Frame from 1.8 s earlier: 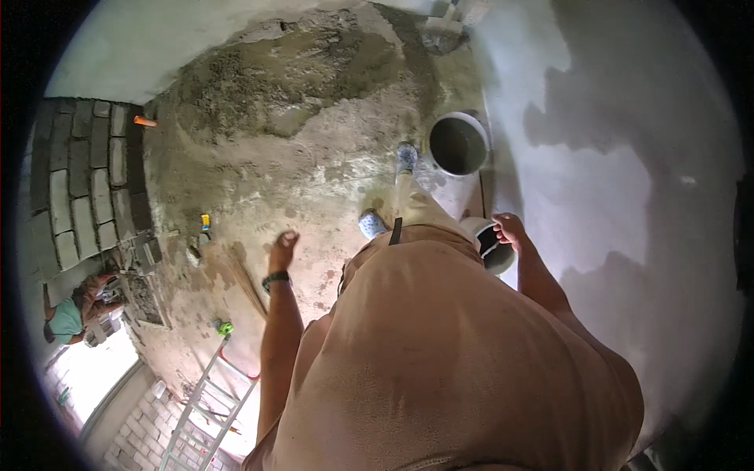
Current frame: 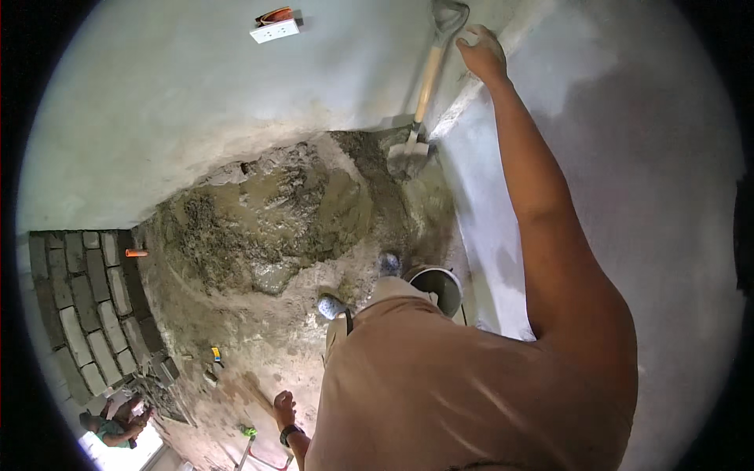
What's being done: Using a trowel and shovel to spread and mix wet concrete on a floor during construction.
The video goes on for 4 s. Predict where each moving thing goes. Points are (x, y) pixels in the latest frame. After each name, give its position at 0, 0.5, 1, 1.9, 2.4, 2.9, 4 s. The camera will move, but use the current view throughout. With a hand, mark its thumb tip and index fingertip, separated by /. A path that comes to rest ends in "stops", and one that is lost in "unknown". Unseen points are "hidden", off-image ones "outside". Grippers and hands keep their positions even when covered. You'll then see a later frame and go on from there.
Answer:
wooden-shafted shovel with D-handle: (429, 80) (422, 99) (391, 137) (168, 303) (136, 337) (110, 355) (98, 333)
left hand: (288, 392)/(285, 390) (296, 410)/(286, 407) (300, 404)/(293, 403) (294, 442)/(297, 439) (262, 459)/(268, 458) (202, 431)/(204, 429) (133, 373)/(136, 372)
right hand: (456, 35)/(469, 24) (437, 15)/(445, 1) (405, 87)/(407, 69) (95, 288)/(102, 263) (125, 328)/(132, 323) (101, 353)/(103, 341) (102, 350)/(103, 334)

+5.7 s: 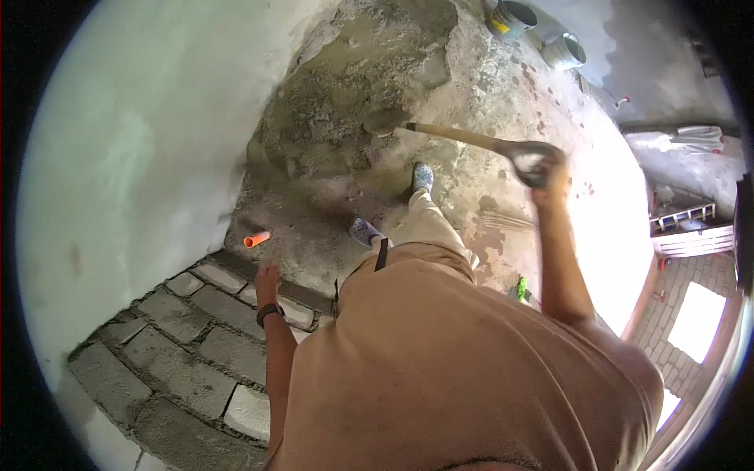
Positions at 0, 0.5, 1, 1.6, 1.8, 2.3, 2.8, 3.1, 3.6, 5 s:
wooden-shafted shovel with D-handle: (455, 134) (404, 122) (428, 118) (463, 138) (430, 133) (445, 141) (392, 137) (420, 138) (386, 152) (480, 91)
left hand: (276, 262)/(274, 259) (285, 283)/(287, 282) (264, 283)/(262, 282) (288, 271)/(283, 262) (286, 294)/(282, 292) (283, 262)/(277, 253) (281, 274)/(277, 274) (281, 259)/(279, 254) (309, 302)/(305, 304) (401, 213)/(386, 212)
right hand: (550, 141)/(546, 145) (427, 154)/(419, 136) (446, 132)/(444, 136) (527, 161)/(524, 156) (491, 138)/(488, 139) (539, 169)/(538, 167) (410, 170)/(415, 166) (513, 140)/(511, 125) (405, 166)/(407, 170) (504, 109)/(503, 103)

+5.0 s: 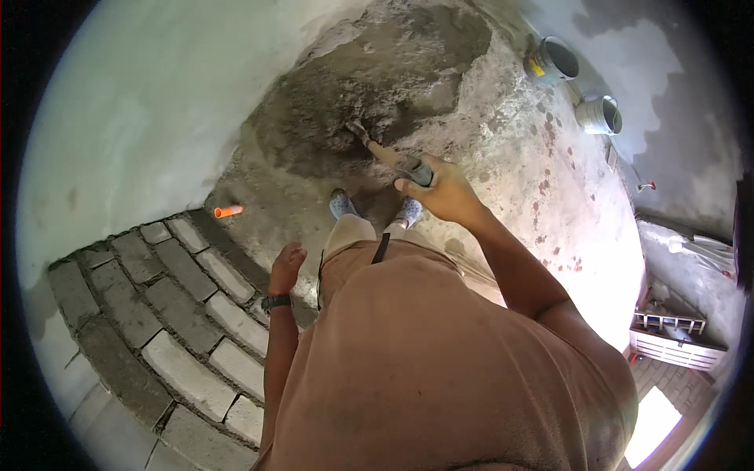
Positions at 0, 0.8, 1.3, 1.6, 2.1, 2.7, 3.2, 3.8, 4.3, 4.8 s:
wooden-shafted shovel with D-handle: (384, 154) (360, 121) (462, 40) (468, 7) (444, 23) (411, 59) (337, 120) (345, 167) (322, 201) (280, 222)
left hand: (304, 247)/(298, 240) (299, 201)/(294, 198) (461, 65)/(446, 42) (458, 17)/(455, 17) (443, 33)/(439, 31) (414, 74)/(415, 69) (360, 128)/(359, 113) (288, 300)/(281, 298) (286, 281)/(282, 273) (243, 284)/(243, 280)
right hand: (402, 182)/(417, 172) (403, 129)/(429, 133) outside/(578, 9) outside/(556, 12) (484, 5)/(496, 11) (462, 23)/(477, 31) (318, 142)/(332, 129) (392, 244)/(398, 223) (347, 281)/(361, 259) (296, 291)/(316, 268)

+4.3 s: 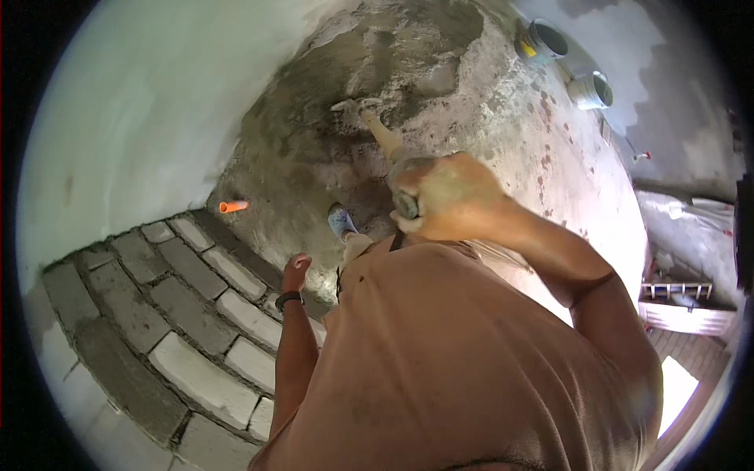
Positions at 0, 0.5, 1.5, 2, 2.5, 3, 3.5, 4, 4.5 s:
wooden-shafted shovel with D-handle: (382, 134) (328, 164) (376, 153) (308, 170) (363, 180) (523, 152) (496, 259) (461, 229) (470, 160)
left hand: (310, 257)/(304, 251) (259, 267)/(258, 264) (261, 246)/(261, 243) (251, 242)/(251, 237) (290, 253)/(288, 248) (398, 131)/(393, 146) (496, 241)/(495, 245) (458, 205)/(455, 210) (435, 122)/(430, 126)
right hand: (411, 217)/(421, 196) (347, 239)/(366, 214) (408, 172)/(410, 167) (315, 232)/(314, 217) (380, 254)/(378, 239) (586, 232)/(579, 225) (567, 337)/(560, 346) (520, 307)/(514, 314) (541, 227)/(524, 230)

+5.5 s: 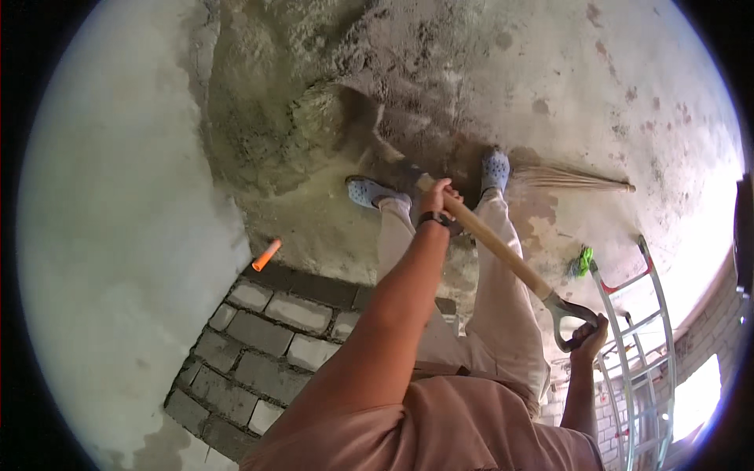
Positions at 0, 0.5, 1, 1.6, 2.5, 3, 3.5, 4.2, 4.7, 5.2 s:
wooden-shafted shovel with D-handle: (474, 224) (490, 222) (466, 231) (390, 196) (456, 231) (418, 252) (309, 243) (377, 224) (366, 250) (379, 216)
left hand: (448, 174)/(447, 184) (444, 176)/(446, 184) (446, 195)/(446, 202) (356, 150)/(357, 159) (428, 204)/(429, 209) (392, 216)/(392, 223) (277, 213)/(282, 218) (394, 190)/(397, 195) (337, 220)/(339, 227) (318, 175)/(319, 185)
right hand: (603, 311)/(594, 324) (651, 291)/(644, 309) (600, 295)/(593, 305) (564, 251)/(552, 270) (608, 279)/(606, 289) (567, 298)/(560, 310) (488, 243)/(476, 271) (570, 255)/(563, 262) (514, 270)/(509, 282) (561, 228)/(552, 249)

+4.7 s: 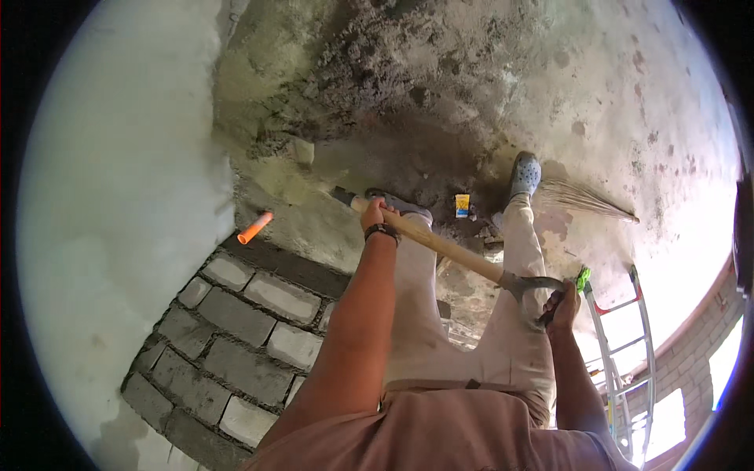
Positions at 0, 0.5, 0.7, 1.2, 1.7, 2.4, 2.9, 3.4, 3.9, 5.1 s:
wooden-shafted shovel with D-handle: (417, 233) (473, 194) (542, 199) (604, 226) (571, 79) hidden hidden hidden hidden (337, 238)
left hand: (379, 195)/(381, 203) (410, 129)/(404, 141) (499, 130)/(492, 141) (581, 164)/(580, 173) (505, 19)/(502, 28) (342, 214)/(339, 201) (296, 326)/(303, 318) (458, 340)/(458, 331) (497, 346)/(497, 334) (533, 356)/(533, 345)
right hand: (568, 277)/(562, 289) (612, 245)/(602, 263) (643, 276)/(636, 281) (656, 341)/(645, 352) (678, 306)/(675, 305) unknown

